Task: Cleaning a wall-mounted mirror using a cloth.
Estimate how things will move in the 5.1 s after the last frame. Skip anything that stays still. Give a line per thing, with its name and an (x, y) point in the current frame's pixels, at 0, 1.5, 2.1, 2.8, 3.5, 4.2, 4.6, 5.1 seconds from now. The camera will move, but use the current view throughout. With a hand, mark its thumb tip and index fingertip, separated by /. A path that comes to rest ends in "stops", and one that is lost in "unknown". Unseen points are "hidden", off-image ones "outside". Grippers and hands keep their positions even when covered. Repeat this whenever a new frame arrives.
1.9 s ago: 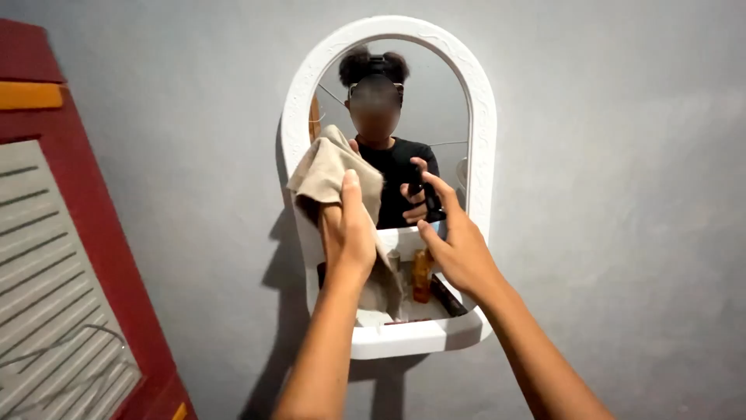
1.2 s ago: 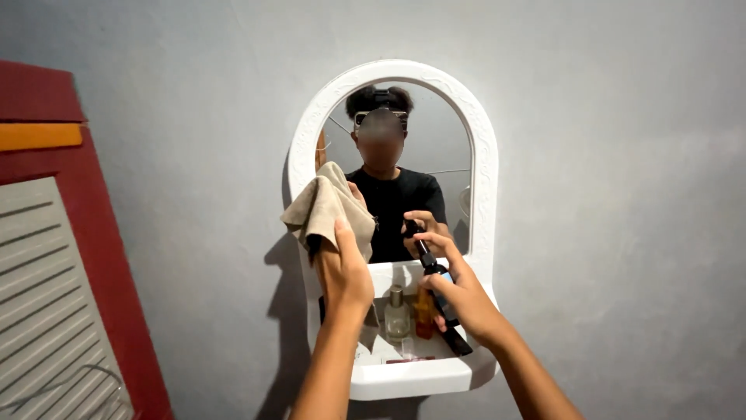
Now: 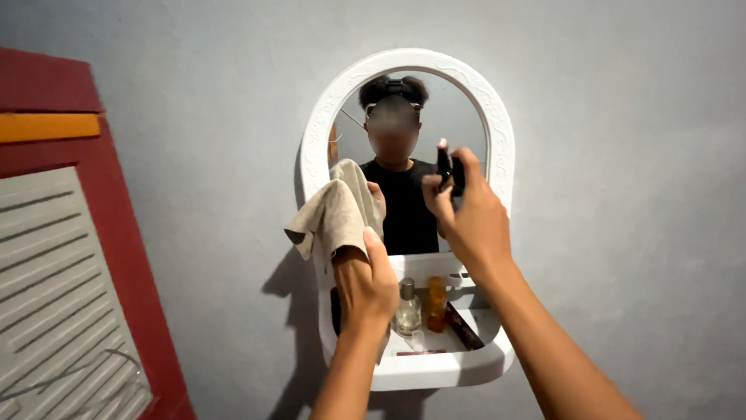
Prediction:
beige cleaning cloth: (338, 213) (345, 195) (412, 202) (410, 213) (397, 216) (386, 202) (389, 215) (391, 206)
dark spray bottle with blue label: (457, 187) (400, 328) (407, 347) (407, 347) (403, 337) (492, 305) (492, 304) (499, 309)
left hand: (370, 232)/(359, 205) (399, 228)/(366, 180) (441, 236)/(434, 222) (416, 249)/(400, 243) (401, 236)/(396, 213) (392, 229)/(386, 207) (430, 231)/(415, 198) (426, 207)/(412, 185)
right hand: (446, 186)/(459, 150) (382, 347)/(400, 279) (462, 249)/(514, 195) (478, 247)/(504, 191) (374, 344)/(411, 299) (476, 310)/(499, 282) (479, 312)/(508, 272) (473, 201)/(486, 165)

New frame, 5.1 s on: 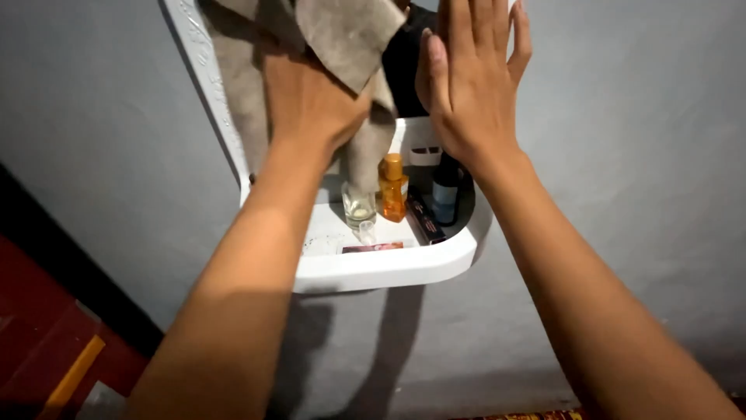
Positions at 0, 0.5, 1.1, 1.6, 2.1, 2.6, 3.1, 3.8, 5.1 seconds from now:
beige cleaning cloth: (321, 58) (309, 59) (313, 48) (337, 53) (331, 60) (334, 36) (329, 60) (317, 27) outside
left hand: (369, 59)/(351, 26) (362, 60)/outside (390, 65)/outside (381, 91)/(357, 93) (397, 83)/(373, 24) (402, 67)/(367, 57) (373, 94)/(345, 79) (370, 65)/(339, 50) outside
right hand: (432, 45)/outside (427, 49)/outside (438, 63)/outside (444, 72)/outside (455, 66)/outside (458, 74)/outside (467, 13)/outside (483, 3)/outside outside

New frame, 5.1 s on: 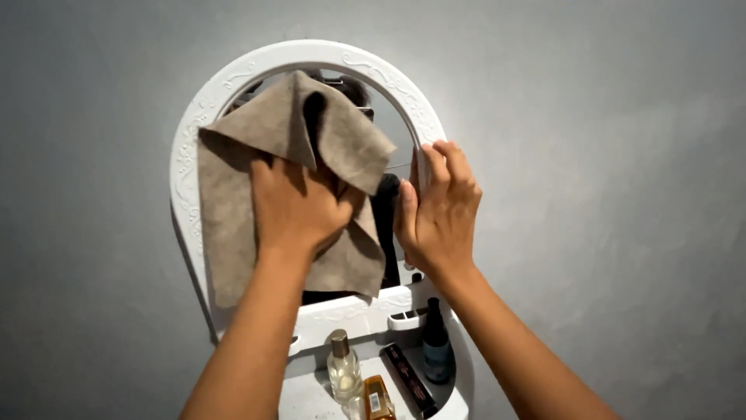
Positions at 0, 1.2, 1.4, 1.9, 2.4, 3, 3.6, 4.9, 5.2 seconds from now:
beige cleaning cloth: (294, 175) (274, 184) (328, 219) (329, 212) (303, 205) (292, 266) (340, 251) (301, 181) (341, 213)
left hand: (364, 176)/(329, 129) (309, 187)/(287, 184) (352, 235)/(336, 234) (348, 226)/(325, 213) (333, 215)/(312, 190) (312, 300)/(287, 257) (366, 286)/(348, 243) (352, 188)/(314, 155) (374, 234)/(346, 211)
right hand: (406, 183)/(430, 145) (410, 193)/(429, 145) (419, 210)/(425, 147) (419, 207)/(422, 148) (426, 199)/(425, 139) (428, 196)/(430, 146) (434, 193)/(434, 143) (423, 187)/(438, 136) (436, 198)/(440, 141)

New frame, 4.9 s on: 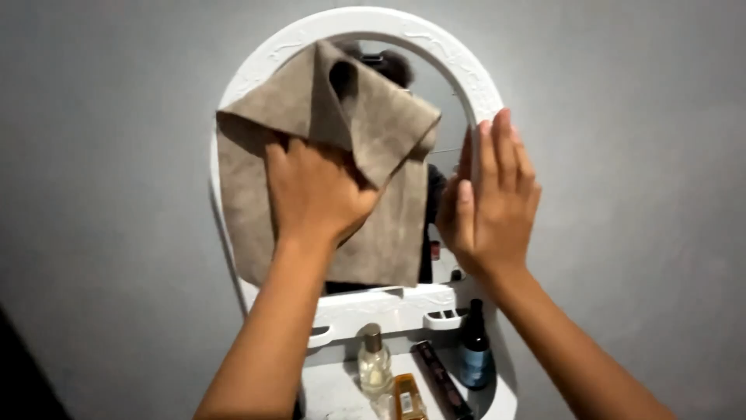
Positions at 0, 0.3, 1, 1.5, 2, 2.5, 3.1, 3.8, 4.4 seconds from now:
beige cleaning cloth: (332, 163) (372, 201) (370, 227) (353, 221) (348, 170) (358, 240) (389, 235) (335, 204) (342, 207)
left hand: (385, 175)/(347, 137) (404, 225)/(377, 198) (394, 253)/(369, 229) (405, 236)/(366, 168) (418, 173)/(344, 121) (377, 282)/(346, 226) (410, 276)/(389, 239) (388, 222)/(358, 156) (395, 221)/(365, 151)
right hand: (465, 180)/(488, 124) (477, 192)/(488, 129) (479, 190)/(495, 133) (483, 190)/(497, 131) (489, 189)/(501, 130) (505, 205)/(505, 136) (481, 197)/(499, 135) stops

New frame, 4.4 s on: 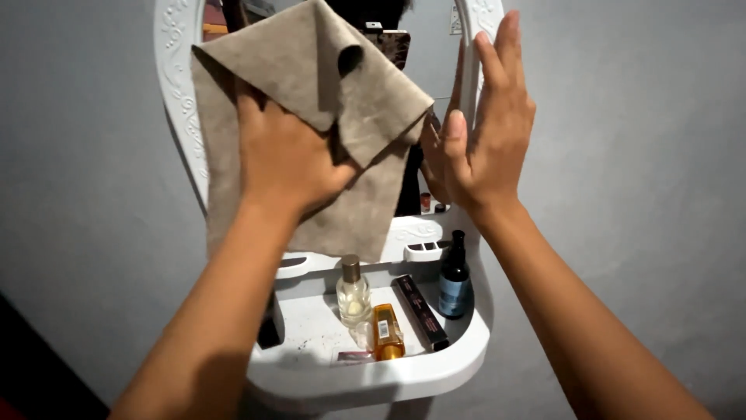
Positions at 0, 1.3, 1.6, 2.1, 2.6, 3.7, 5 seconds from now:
beige cleaning cloth: (309, 131) (327, 114) (326, 126) (332, 115) (309, 128) (301, 77) (341, 123)
left hand: (368, 147)/(333, 64) (397, 117)/(345, 25) (382, 133)/(343, 49) (386, 124)/(353, 96) (377, 123)/(325, 50) (381, 81)/outside (384, 145)/(360, 83)
right hand: (454, 112)/(487, 47) (448, 104)/(478, 41) (450, 105)/(479, 41) (451, 104)/(479, 41) (442, 108)/(473, 41) (455, 105)/(477, 29) (457, 103)/(485, 28)

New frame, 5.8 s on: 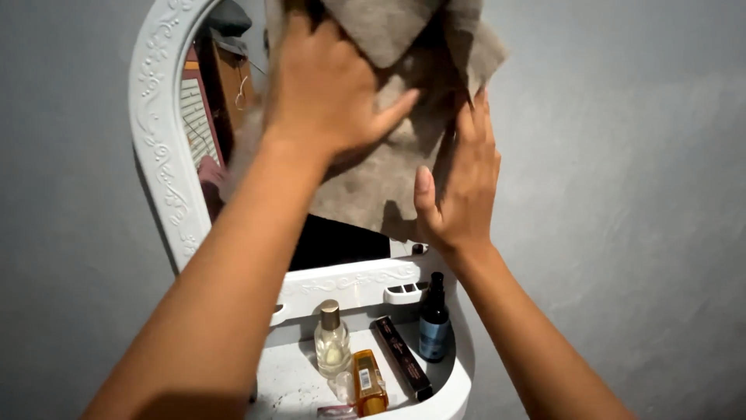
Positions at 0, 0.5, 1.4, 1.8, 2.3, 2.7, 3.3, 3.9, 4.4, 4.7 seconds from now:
beige cleaning cloth: (379, 105) (258, 213) (296, 167) (355, 200) (337, 201) (322, 219) (366, 195) (380, 207) (346, 236) (370, 205)
left hand: (408, 101)/(362, 64) (314, 214)/(207, 164) (351, 173)/(328, 98) (396, 217)/(387, 147) (375, 217)/(376, 155) (359, 244)/(339, 192) (398, 211)/(389, 163) (396, 202)/(377, 153) unknown
right hand: (421, 167)/(468, 100) (427, 164)/(455, 103) (431, 163)/(452, 106) (429, 177)/(464, 107) (420, 190)/(457, 109) (422, 183)/(455, 110) (459, 166)/(478, 102) (448, 186)/(442, 157) (381, 214)/(408, 172) (372, 196)/(407, 151)

